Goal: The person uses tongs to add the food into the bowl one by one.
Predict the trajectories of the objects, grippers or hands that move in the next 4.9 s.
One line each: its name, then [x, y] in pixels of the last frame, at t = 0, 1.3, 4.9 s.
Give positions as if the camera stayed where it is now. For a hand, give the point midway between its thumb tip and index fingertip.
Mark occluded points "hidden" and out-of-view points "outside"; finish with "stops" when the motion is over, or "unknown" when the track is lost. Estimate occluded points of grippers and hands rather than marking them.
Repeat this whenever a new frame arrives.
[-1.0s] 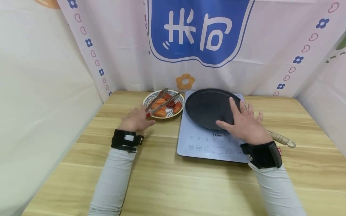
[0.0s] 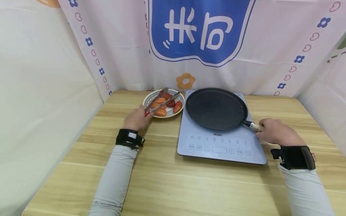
metal tongs with red handles: [154, 107] [150, 101] [159, 99]
elongated reddish chicken wing: [168, 96] [168, 96] [176, 93]
left hand: [144, 113] [139, 112] [150, 106]

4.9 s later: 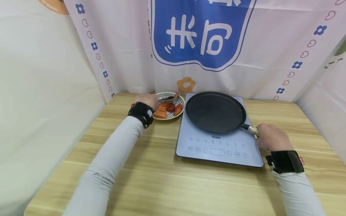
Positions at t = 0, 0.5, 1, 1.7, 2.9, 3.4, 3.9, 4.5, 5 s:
metal tongs with red handles: [160, 101] [160, 106] [160, 109] [159, 109] [157, 106] [158, 104] [160, 103] [164, 104] [168, 105]
elongated reddish chicken wing: [176, 96] [177, 94] [176, 93] [175, 93] [173, 89] [174, 86] [178, 85] [185, 87] [192, 88]
left hand: [151, 108] [151, 115] [150, 119] [150, 120] [146, 117] [146, 115] [148, 114] [152, 114] [156, 115]

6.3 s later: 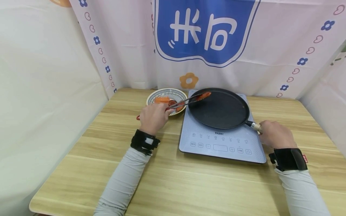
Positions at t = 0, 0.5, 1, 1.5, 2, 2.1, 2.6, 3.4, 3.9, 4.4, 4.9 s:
metal tongs with red handles: [175, 105] [175, 106] [175, 104] [176, 105] [176, 106] [176, 107] [175, 108] [162, 103] [154, 101] [150, 103] [148, 106]
left hand: [165, 113] [165, 112] [165, 109] [166, 110] [166, 112] [167, 112] [166, 114] [153, 111] [142, 111] [137, 112] [138, 115]

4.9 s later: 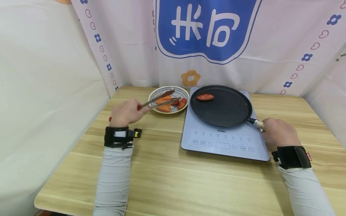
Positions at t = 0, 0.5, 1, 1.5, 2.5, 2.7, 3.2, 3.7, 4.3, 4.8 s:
metal tongs with red handles: [150, 104] [150, 105] [152, 107] [153, 107] [160, 109] [161, 108] [161, 107] [158, 107] stops
round dark red food piece: [175, 102] [175, 102] [175, 102] [175, 102] [176, 100] [175, 99] [175, 98] [174, 97] stops
left hand: [140, 113] [140, 114] [141, 115] [143, 115] [154, 116] [154, 116] [153, 116] [150, 115] [146, 115] [146, 115]

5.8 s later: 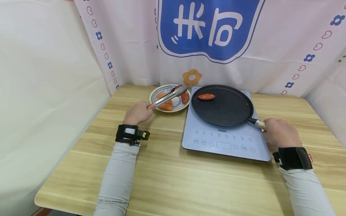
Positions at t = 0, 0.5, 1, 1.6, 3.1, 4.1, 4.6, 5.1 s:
metal tongs with red handles: [159, 101] [163, 101] [167, 101] [173, 103] [177, 106] [176, 109] stops
round dark red food piece: [178, 88] [183, 88] [191, 88] [196, 92] [201, 99] [204, 102] [204, 103] [205, 105]
left hand: [148, 110] [150, 109] [155, 109] [160, 110] [165, 113] [166, 116] stops

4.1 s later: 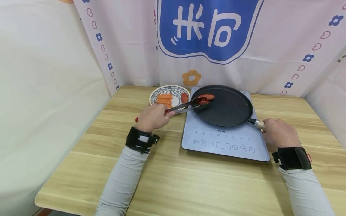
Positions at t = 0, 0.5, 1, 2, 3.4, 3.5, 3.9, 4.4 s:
metal tongs with red handles: [176, 110] [175, 110] [175, 111] [169, 98] [153, 97] [150, 97] [137, 92] [130, 90]
left hand: [165, 117] [164, 117] [165, 119] [156, 111] [139, 109] [137, 109] [126, 102] [119, 95]

